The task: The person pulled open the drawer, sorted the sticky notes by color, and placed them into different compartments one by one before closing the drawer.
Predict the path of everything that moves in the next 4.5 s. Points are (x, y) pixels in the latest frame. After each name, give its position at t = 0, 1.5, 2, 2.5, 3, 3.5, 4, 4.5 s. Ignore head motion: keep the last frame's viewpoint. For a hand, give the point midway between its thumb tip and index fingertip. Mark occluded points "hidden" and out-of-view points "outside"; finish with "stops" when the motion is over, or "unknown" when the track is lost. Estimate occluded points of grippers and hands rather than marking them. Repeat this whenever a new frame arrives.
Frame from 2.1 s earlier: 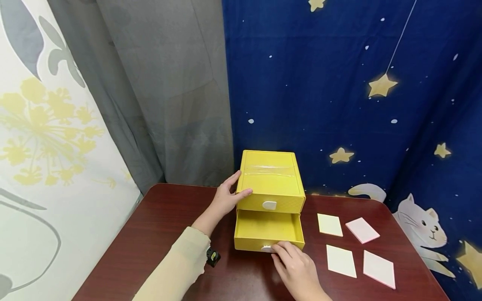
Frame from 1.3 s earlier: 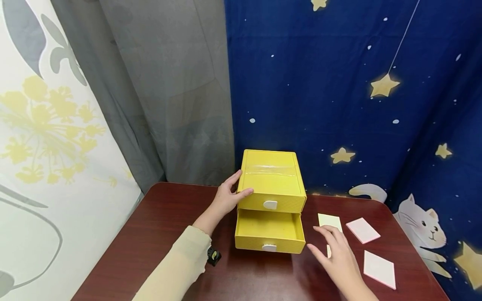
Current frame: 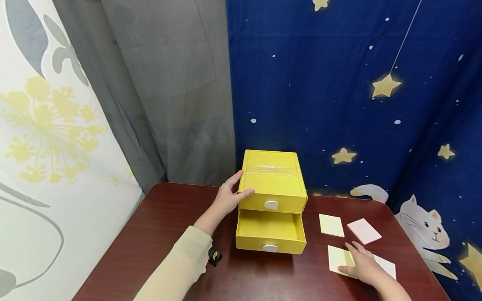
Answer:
pale yellow sticky note pad: (341, 261) (343, 260) (342, 259) (340, 260) (338, 249) (338, 235) (330, 225) (321, 227)
right hand: (338, 257) (341, 257) (344, 253) (341, 256) (341, 251) (341, 238) (336, 233) (328, 237)

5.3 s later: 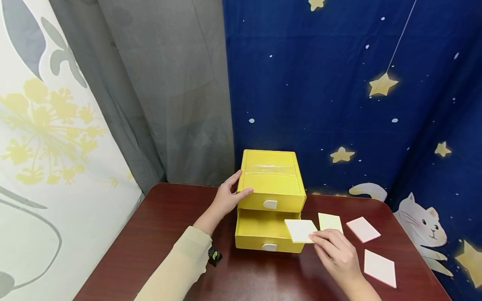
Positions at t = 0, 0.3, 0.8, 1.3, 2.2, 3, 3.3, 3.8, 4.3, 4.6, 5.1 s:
pale yellow sticky note pad: (301, 231) (296, 231) (289, 231) (287, 228) (284, 221) (283, 222) (283, 221) (282, 221) (281, 225) stops
right hand: (308, 240) (303, 239) (294, 239) (293, 233) (286, 223) (284, 224) (284, 224) (282, 224) (283, 224) (285, 223) (295, 222)

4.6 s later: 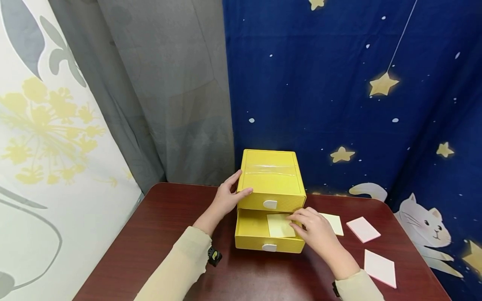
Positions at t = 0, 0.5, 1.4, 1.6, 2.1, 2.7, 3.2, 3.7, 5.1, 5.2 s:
pale yellow sticky note pad: (334, 224) (334, 224) (334, 224) (334, 224) (326, 223) (326, 223) (326, 222) (327, 221) (326, 217) (325, 218)
right hand: (284, 223) (295, 222) (320, 214) (321, 214) (319, 219) (319, 218) (322, 219) (328, 222) stops

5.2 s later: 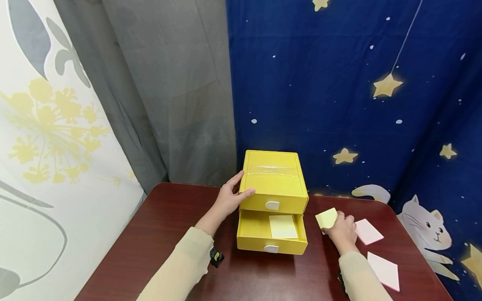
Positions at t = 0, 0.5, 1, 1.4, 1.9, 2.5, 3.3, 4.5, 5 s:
pale yellow sticky note pad: (328, 219) (325, 220) (323, 221) (324, 219) (325, 219) (330, 222) (330, 224) (317, 227) (308, 229)
right hand: (328, 223) (328, 217) (326, 216) (323, 218) (326, 222) (330, 225) (331, 231) (318, 237) (309, 238)

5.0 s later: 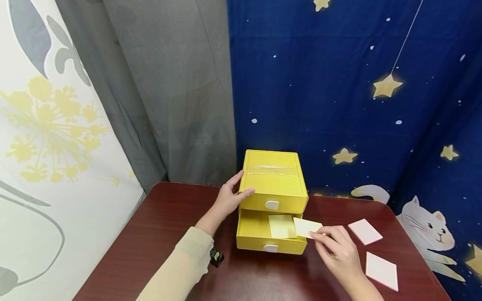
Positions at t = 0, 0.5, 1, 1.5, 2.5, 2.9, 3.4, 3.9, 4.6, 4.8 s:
pale yellow sticky note pad: (308, 228) (292, 226) (280, 222) (268, 219) (258, 223) stops
right hand: (309, 238) (293, 233) (280, 225) (270, 221) (257, 224) (255, 226) (257, 228) (256, 228) (256, 237) (261, 244)

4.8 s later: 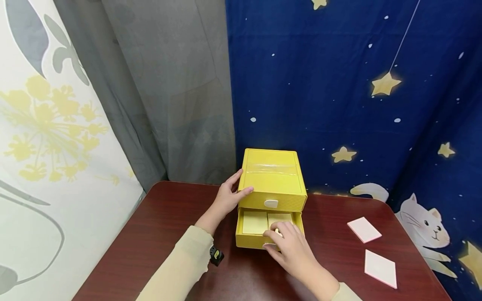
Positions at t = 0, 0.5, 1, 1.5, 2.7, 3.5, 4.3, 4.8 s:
yellow plastic drawer with white handle: (270, 234) (270, 234) (270, 231) (270, 228) (270, 218) stops
right hand: (260, 242) (262, 246) (263, 242) (263, 236) (263, 223) (263, 218) (262, 219) (260, 232)

